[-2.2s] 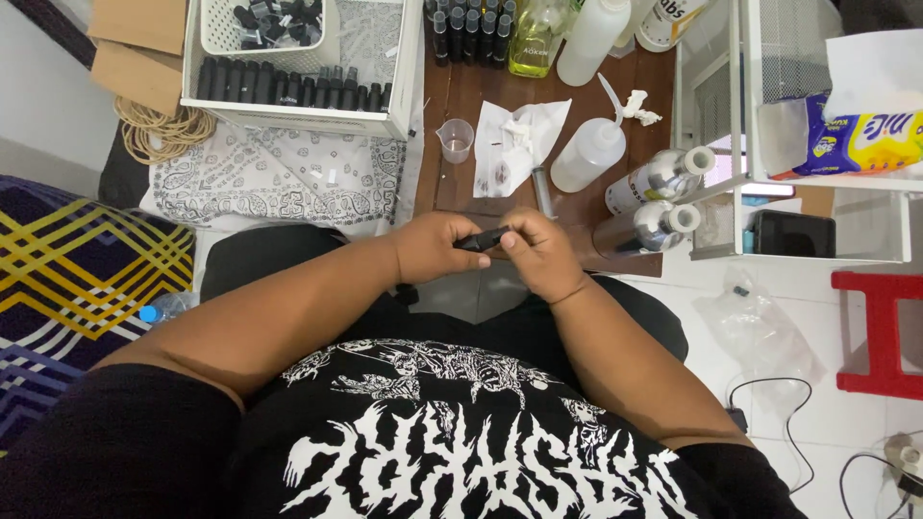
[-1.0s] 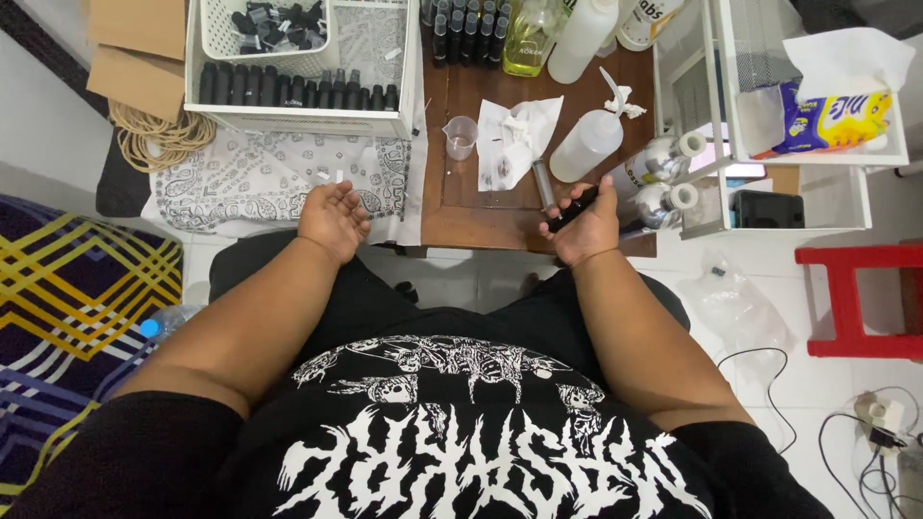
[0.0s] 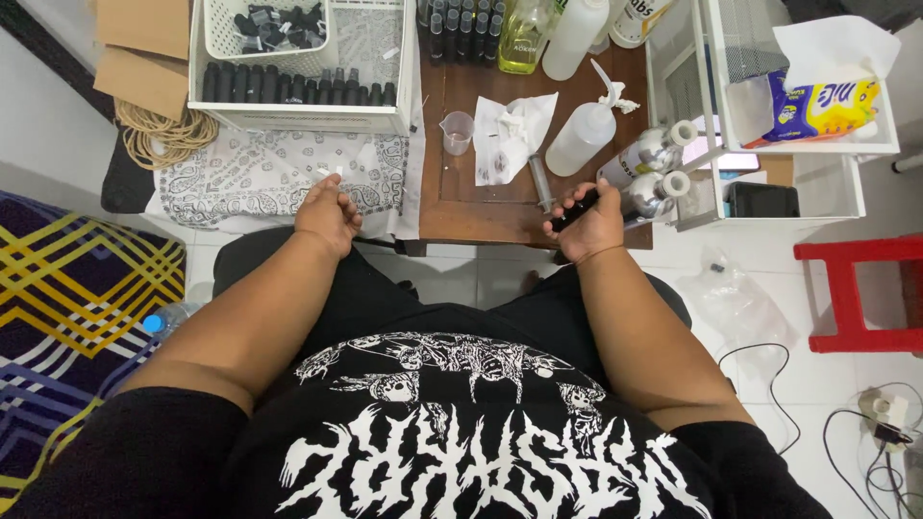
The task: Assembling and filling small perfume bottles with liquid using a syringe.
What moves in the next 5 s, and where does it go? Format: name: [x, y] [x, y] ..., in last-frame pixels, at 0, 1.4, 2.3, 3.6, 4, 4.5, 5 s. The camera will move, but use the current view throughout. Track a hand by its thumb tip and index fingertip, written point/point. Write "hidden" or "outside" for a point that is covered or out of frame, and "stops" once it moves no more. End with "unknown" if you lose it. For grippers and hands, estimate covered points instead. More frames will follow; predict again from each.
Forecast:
small black spray bottle: [575, 211] [582, 218] [517, 179] [480, 193] [479, 188] [476, 185] [481, 202]
left hand: [332, 185]/[336, 179] [331, 182]/[346, 187] [308, 178]/[328, 174] [248, 29]/[254, 25] [261, 43]/[262, 37] [318, 49]/[304, 61] [307, 15]/[301, 2]
right hand: [599, 179]/[579, 197] [616, 188]/[586, 206] [513, 161]/[518, 163] [466, 205]/[473, 208] [464, 199]/[471, 204] [462, 195]/[469, 203] [467, 191]/[470, 205]

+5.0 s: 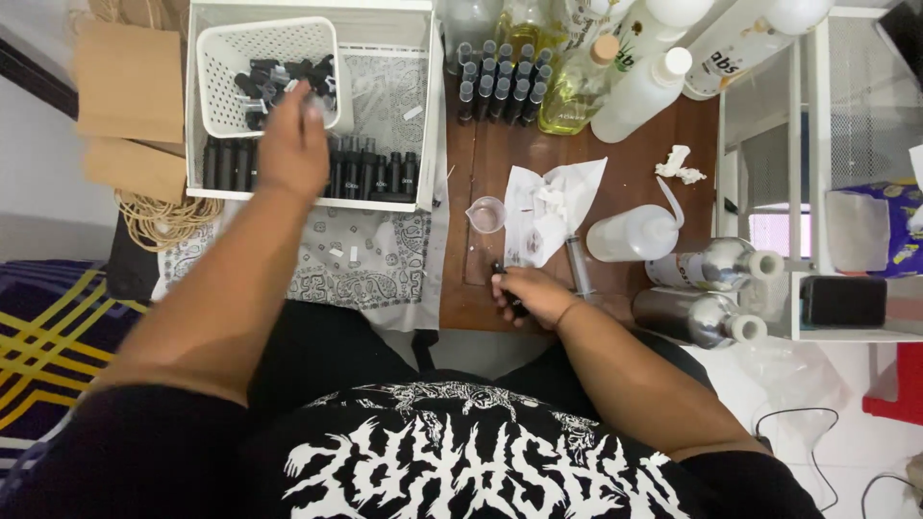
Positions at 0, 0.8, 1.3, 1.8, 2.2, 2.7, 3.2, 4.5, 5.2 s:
small black spray bottle: [509, 291] [514, 309] [524, 326] [503, 279] [501, 273] [534, 259] [523, 126] [534, 124] [535, 115]
small clear spray cap: [312, 95] [492, 285] [521, 319] [474, 263] [524, 277] [559, 268] [505, 117] [531, 113] [534, 105]
left hand: [312, 109]/[306, 83] [488, 285]/[496, 273] [518, 332]/[524, 312] [489, 273]/[486, 258] [472, 258]/[477, 257] [511, 244]/[508, 232] [519, 129]/[508, 108] [526, 118]/[526, 101] [525, 114]/[521, 95]
right hand: [494, 278]/[497, 293] [530, 271]/[494, 302] [497, 301]/[499, 305] [523, 288]/[509, 266] [530, 275]/[519, 264] [551, 253]/[516, 270] [492, 330]/[490, 328] [494, 321]/[492, 325] [493, 316]/[491, 320]

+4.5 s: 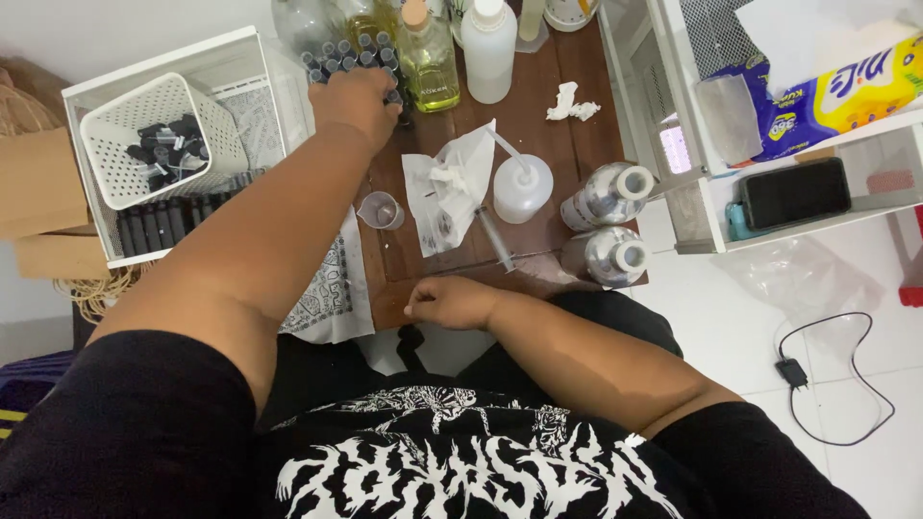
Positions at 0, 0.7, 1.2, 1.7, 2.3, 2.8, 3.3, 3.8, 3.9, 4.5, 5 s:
aluminium bottle with pastel label: [601, 255] [601, 255] [601, 255] [601, 255] [597, 253] [540, 268] [359, 302] [354, 286] [350, 285] [331, 282] [327, 278]
white round bottle stopper: [630, 257] [630, 257] [630, 257] [630, 257] [630, 236] [551, 256] [338, 320] [375, 291] [374, 293] [365, 298] [362, 298]
left hand: [393, 105]/[391, 88] [391, 101]/[382, 84] [308, 204]/[315, 206] [305, 304]/[281, 274] [329, 304]/[296, 276] [329, 317]/[293, 277] [361, 343]/[319, 286] [333, 325]/[312, 277] [328, 321]/[310, 278] [328, 311]/[309, 275] [326, 310]/[312, 272]
right hand: [406, 311]/[413, 315] [406, 306]/[413, 310] [417, 297]/[419, 298] [446, 299]/[437, 296] [613, 235]/[651, 214] [524, 257]/[570, 223] [332, 319]/[338, 298] [377, 277]/[393, 274] [373, 291]/[393, 278] [366, 292]/[381, 289] [359, 314]/[373, 282]

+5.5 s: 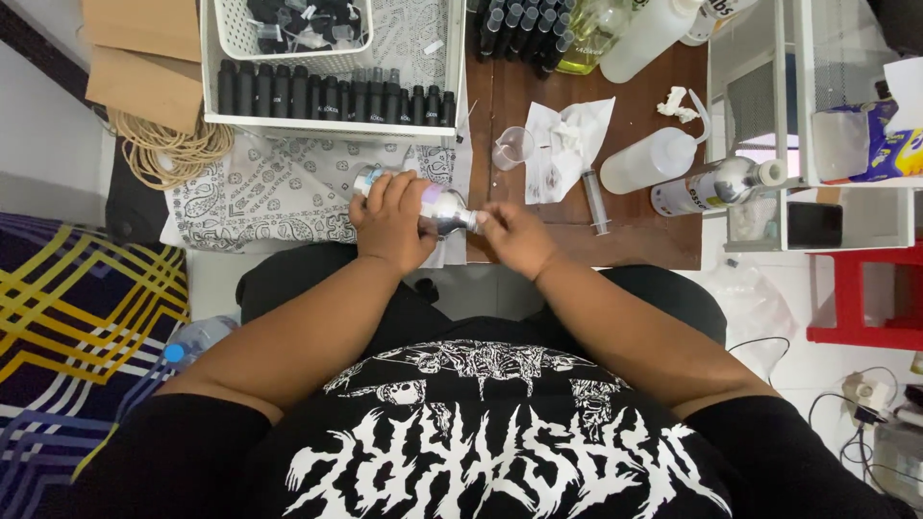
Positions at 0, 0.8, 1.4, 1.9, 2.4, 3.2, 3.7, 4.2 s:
aluminium bottle with pastel label: [415, 202] [411, 197] [406, 191] [404, 186] [405, 176] [405, 178] [408, 180] [371, 174]
white round bottle stopper: [479, 221] [480, 214] [546, 208] [555, 213] stops
clear plastic syringe: [594, 200] [594, 200] [594, 200] [597, 196] [587, 209] [580, 211] [524, 193] [487, 200]
left hand: [428, 232]/[425, 186] [444, 232]/[425, 179] [443, 230]/[417, 176] [443, 225]/[417, 170] [447, 214]/[411, 166] [442, 220]/[437, 186] [449, 213]/[444, 179] [457, 204]/[458, 183]
right hand: [479, 217]/[483, 212] [481, 216]/[483, 212] [545, 220]/[554, 209] [594, 219]/[608, 216] [572, 229]/[593, 229] [600, 226]/[608, 206] [543, 208]/[540, 186] [503, 207]/[495, 202]

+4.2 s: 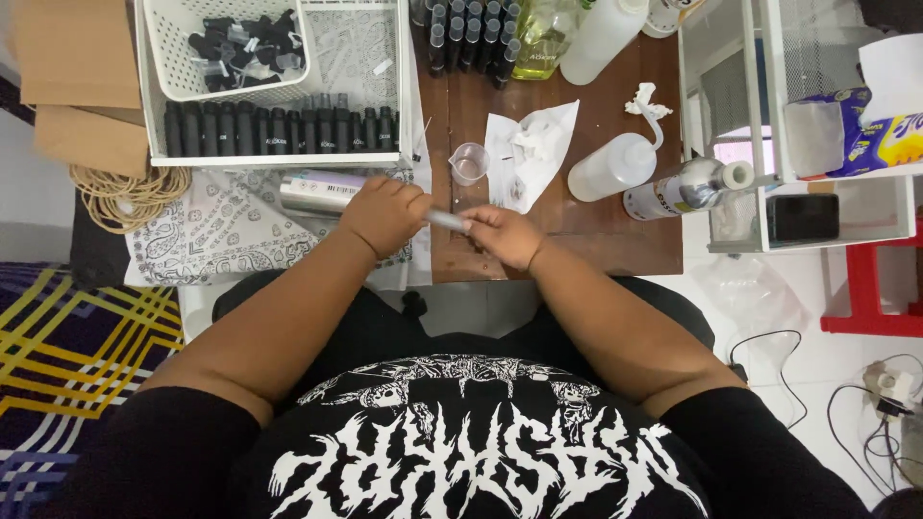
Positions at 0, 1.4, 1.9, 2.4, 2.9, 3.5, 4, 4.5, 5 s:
aluminium bottle with pastel label: [340, 198] [328, 196] [324, 201] [328, 202] [318, 195] [313, 185] stops
clear plastic syringe: [448, 221] [454, 219] [451, 197] [464, 225] [482, 235] [557, 208] [556, 204] [556, 199] [551, 196]
left hand: [424, 224]/[423, 202] [405, 214]/[399, 207] [414, 214]/[397, 203] [416, 215]/[401, 211] [402, 207]/[386, 192] [362, 185]/[339, 167] stops
right hand: [466, 225]/[459, 221] [488, 224]/[482, 212] [494, 203]/[466, 206] [514, 202]/[478, 202] [529, 223]/[508, 232] [613, 182]/[584, 205] [600, 181]/[589, 212] [626, 177]/[581, 195] [615, 176]/[580, 193]

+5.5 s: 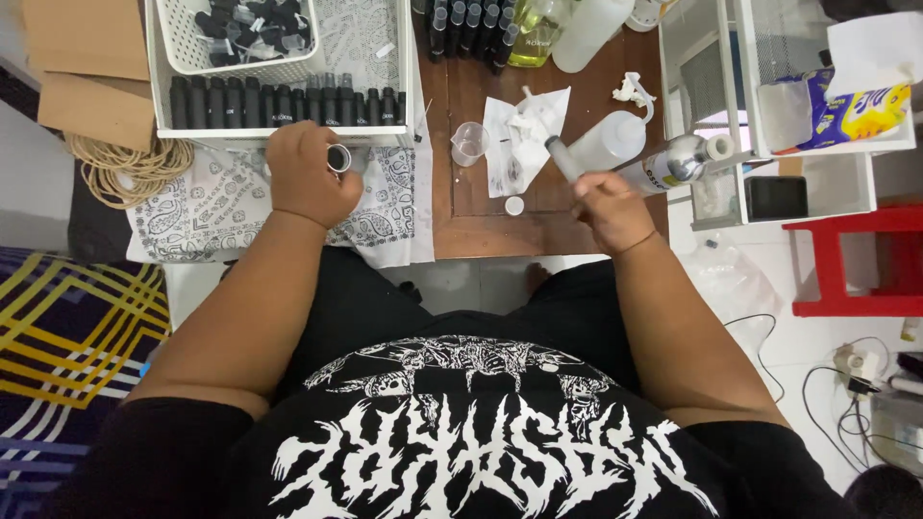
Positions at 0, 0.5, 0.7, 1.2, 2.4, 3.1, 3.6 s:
aluminium bottle with pastel label: [326, 160] [308, 173] [370, 178] [458, 210] [518, 233] [510, 234] [520, 234]
white round bottle stopper: [515, 206] [515, 206] [515, 206] hidden [547, 217] [537, 229] [535, 229]
clear plastic syringe: [567, 163] [569, 187] [577, 195] [591, 199] stops
left hand: [344, 171]/[335, 146] [304, 154]/[286, 146] [354, 161]/[347, 156] [465, 206]/[442, 186] [533, 245]/[524, 214] [523, 245]/[518, 208] [518, 248]/[523, 211]
right hand: [578, 182]/[577, 181] [549, 210]/[556, 192] [556, 215]/[575, 189] [516, 241]/[504, 210] [548, 230]/[550, 199] [538, 240]/[527, 208] [524, 243]/[534, 215]

